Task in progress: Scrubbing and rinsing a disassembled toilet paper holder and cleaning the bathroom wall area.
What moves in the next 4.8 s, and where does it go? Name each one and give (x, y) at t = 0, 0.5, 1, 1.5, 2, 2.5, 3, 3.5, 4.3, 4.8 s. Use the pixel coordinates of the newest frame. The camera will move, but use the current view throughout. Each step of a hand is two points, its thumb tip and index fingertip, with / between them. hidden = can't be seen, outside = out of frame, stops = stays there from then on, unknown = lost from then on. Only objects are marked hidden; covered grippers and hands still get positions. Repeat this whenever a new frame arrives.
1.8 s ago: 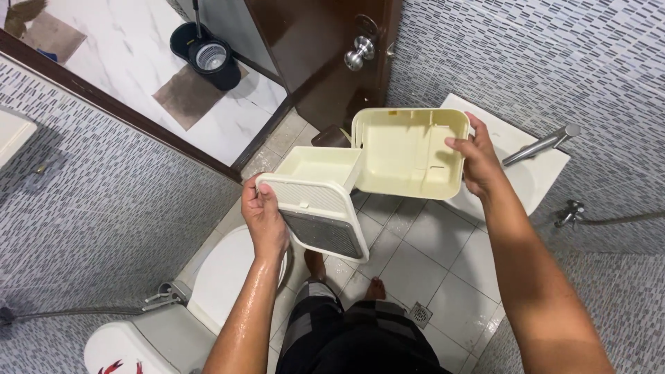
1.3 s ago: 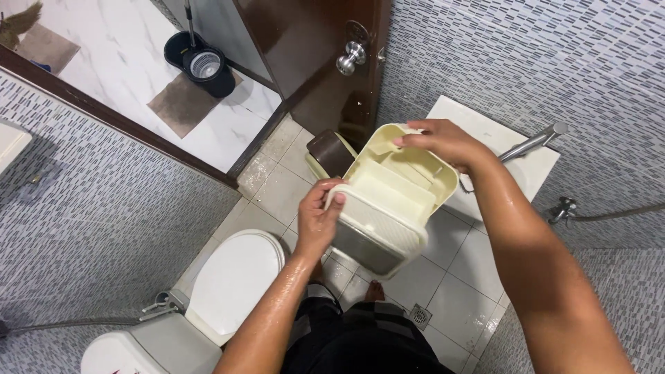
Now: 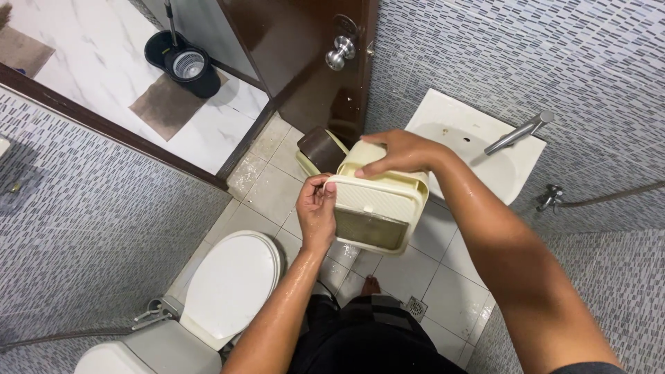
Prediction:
cream plastic holder body: (384, 182) (386, 203) (387, 206) (375, 208) (360, 179) (368, 174) (370, 173) (381, 171) (379, 166) (373, 168)
cream holder front cover with tinted flap: (372, 214) (380, 220) (387, 212) (375, 205) (361, 177) (370, 174) (380, 173) (380, 169) (386, 168) (378, 166)
left hand: (334, 183)/(334, 181) (336, 183)/(340, 181) (329, 197)/(327, 175) (338, 210)/(355, 210) (311, 187)/(317, 167) (323, 179)/(314, 157) (358, 192)/(319, 155) (361, 198)/(334, 167) (346, 197)/(328, 161) (338, 193)/(314, 164)
right hand: (365, 174)/(370, 139) (364, 181)/(371, 159) (378, 168)/(367, 167) (375, 123)/(377, 138) (394, 187)/(408, 159) (416, 172)/(412, 166) (423, 171)/(422, 164) (408, 176)/(407, 159) (375, 197)/(389, 169) (380, 221)/(394, 209)

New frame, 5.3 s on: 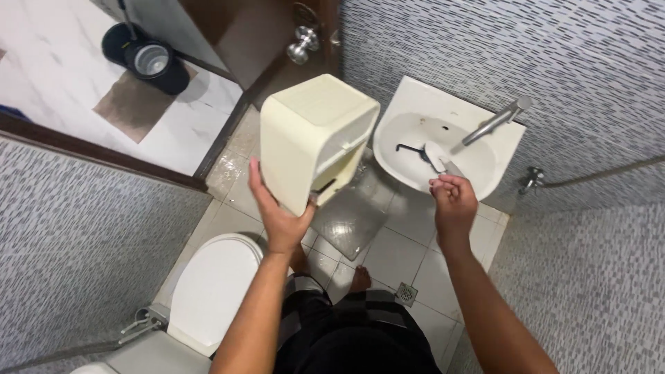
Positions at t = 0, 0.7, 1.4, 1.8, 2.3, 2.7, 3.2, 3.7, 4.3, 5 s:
cream plastic holder body: (310, 137) (356, 149) (359, 184) (349, 174) (346, 166) (345, 176) (341, 181) (343, 184) (354, 184) (315, 196)
cream holder front cover with tinted flap: (343, 161) (392, 170) (360, 180) (349, 169) (348, 163) (348, 174) (342, 178) (344, 181) (356, 184) (314, 192)
black L-shaped roll rod: (410, 149) (407, 147) (427, 132) (418, 150) (355, 189) (337, 201) (323, 204) (323, 204) (315, 200) (312, 206)
left hand: (315, 197)/(252, 159) (350, 190)/(323, 154) (334, 206)/(316, 174) (336, 216)/(312, 171) (325, 218)/(289, 164) (325, 226)/(288, 175) (316, 230)/(290, 180) (317, 233)/(291, 182) (324, 238)/(297, 183) (293, 228)/(272, 197)
right hand: (438, 182)/(440, 178) (407, 157)/(411, 140) (416, 135)/(419, 128) (408, 151)/(399, 131) (356, 210)/(347, 195) (341, 216)/(337, 209) (330, 212)/(321, 204) (329, 211)/(329, 206) (313, 210)/(311, 203) (398, 183)/(393, 172)

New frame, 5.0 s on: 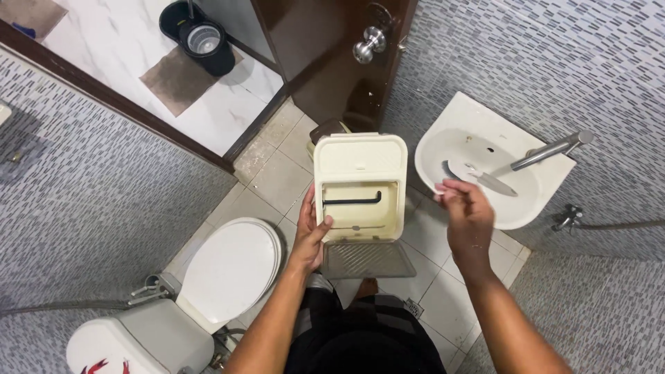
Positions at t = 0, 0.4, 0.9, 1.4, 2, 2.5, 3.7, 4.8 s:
cream plastic holder body: (359, 191) (367, 191) (318, 187) (144, 215) (74, 278) (87, 260) (284, 191) (483, 147)
cream holder front cover with tinted flap: (359, 187) (367, 193) (332, 223) (176, 240) (98, 282) (111, 265) (293, 205) hidden
white scrub brush: (478, 178) (478, 178) (478, 178) (478, 178) (478, 178) (478, 178) (478, 178) (513, 207)
green trash bin with brown lid: (326, 133) (326, 133) (326, 133) (326, 133) (326, 133) (326, 133) (342, 148) (340, 145)
left hand: (335, 218)/(316, 185) (325, 233)/(319, 191) (298, 259)/(252, 205) (162, 262)/(116, 231) (85, 302)/(83, 304) (93, 285)/(95, 290) (282, 213)/(277, 207) (454, 162)/(488, 117)
right hand: (450, 191)/(446, 180) (402, 226)/(411, 198) (358, 226)/(357, 184) (204, 229)/(173, 180) outside (10, 162)/(9, 159) (364, 169)/(362, 161) (518, 212)/(527, 206)

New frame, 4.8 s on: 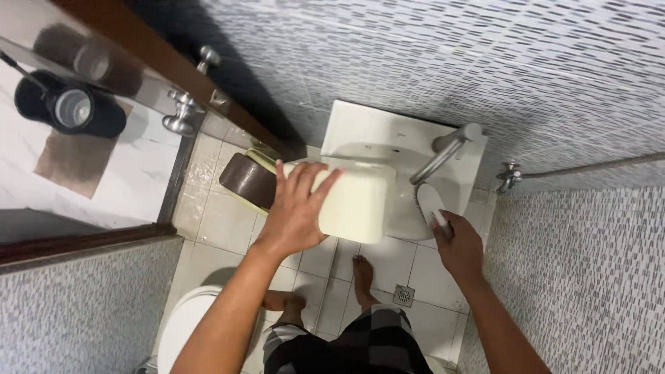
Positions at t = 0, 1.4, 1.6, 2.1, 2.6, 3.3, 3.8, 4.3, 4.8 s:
cream plastic holder body: (348, 201) (323, 227) hidden hidden hidden hidden hidden hidden hidden
white scrub brush: (434, 210) (192, 254) (121, 344) outside (68, 373) (38, 315) (14, 304) outside outside
left hand: (328, 221)/(338, 164) (162, 364)/(147, 363) outside outside outside outside outside outside outside
right hand: (434, 226)/(444, 212) (185, 282)/(203, 270) (107, 373)/(124, 359) outside outside (18, 347)/(23, 338) outside/(1, 327) outside outside

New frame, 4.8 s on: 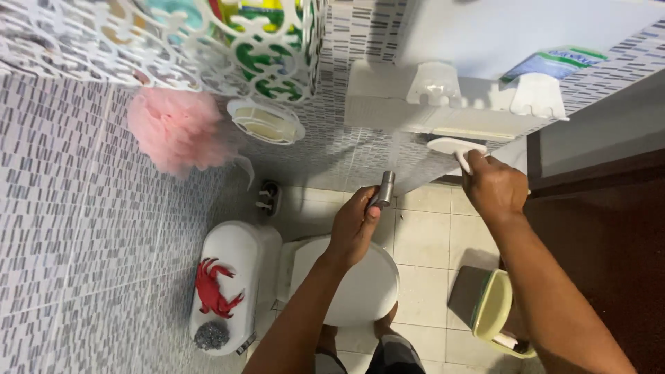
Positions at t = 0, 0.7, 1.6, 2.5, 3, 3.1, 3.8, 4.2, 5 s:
white scrub brush: (458, 151) (388, 145) (408, 154) (332, 145) (435, 164) (458, 160) (445, 164) (437, 167) (305, 196)
metal bidet sprayer: (383, 191) (374, 185) (354, 183) (312, 198) (416, 199) (420, 196) (506, 187) (485, 213) (156, 252)
left hand: (377, 208)/(384, 194) (366, 201)/(372, 187) (348, 204)/(354, 191) (314, 214)/(321, 195) (406, 218)/(405, 204) (408, 215)/(408, 202) (471, 211)/(460, 194) (453, 228)/(443, 209) (224, 225)/(211, 216)
right hand: (460, 168)/(460, 157) (404, 166)/(401, 149) (413, 167)/(414, 162) (343, 162)/(337, 152) (427, 173)/(434, 176) (440, 163)/(442, 167) (457, 159)/(453, 166) (429, 174)/(429, 178) (303, 216)/(310, 211)

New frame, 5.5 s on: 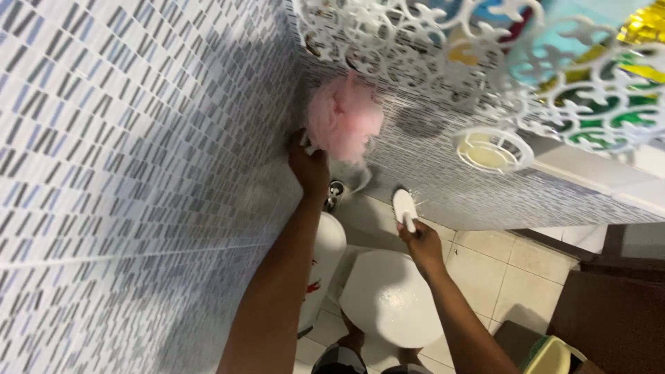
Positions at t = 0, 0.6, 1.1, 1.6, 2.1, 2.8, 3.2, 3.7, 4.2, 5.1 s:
white scrub brush: (405, 210) (409, 198) (355, 222) (322, 216) (301, 238) (307, 243) (307, 243) hidden hidden hidden
left hand: (321, 146)/(307, 130) (343, 138)/(333, 126) (310, 226)/(309, 221) (281, 259)/(283, 251) (266, 288)/(267, 280) (398, 286)/(399, 274) outside outside outside outside
right hand: (398, 226)/(402, 228) (403, 217)/(413, 211) (357, 233)/(363, 222) (332, 250)/(322, 239) (303, 259)/(309, 241) (425, 292)/(444, 272) outside outside outside outside

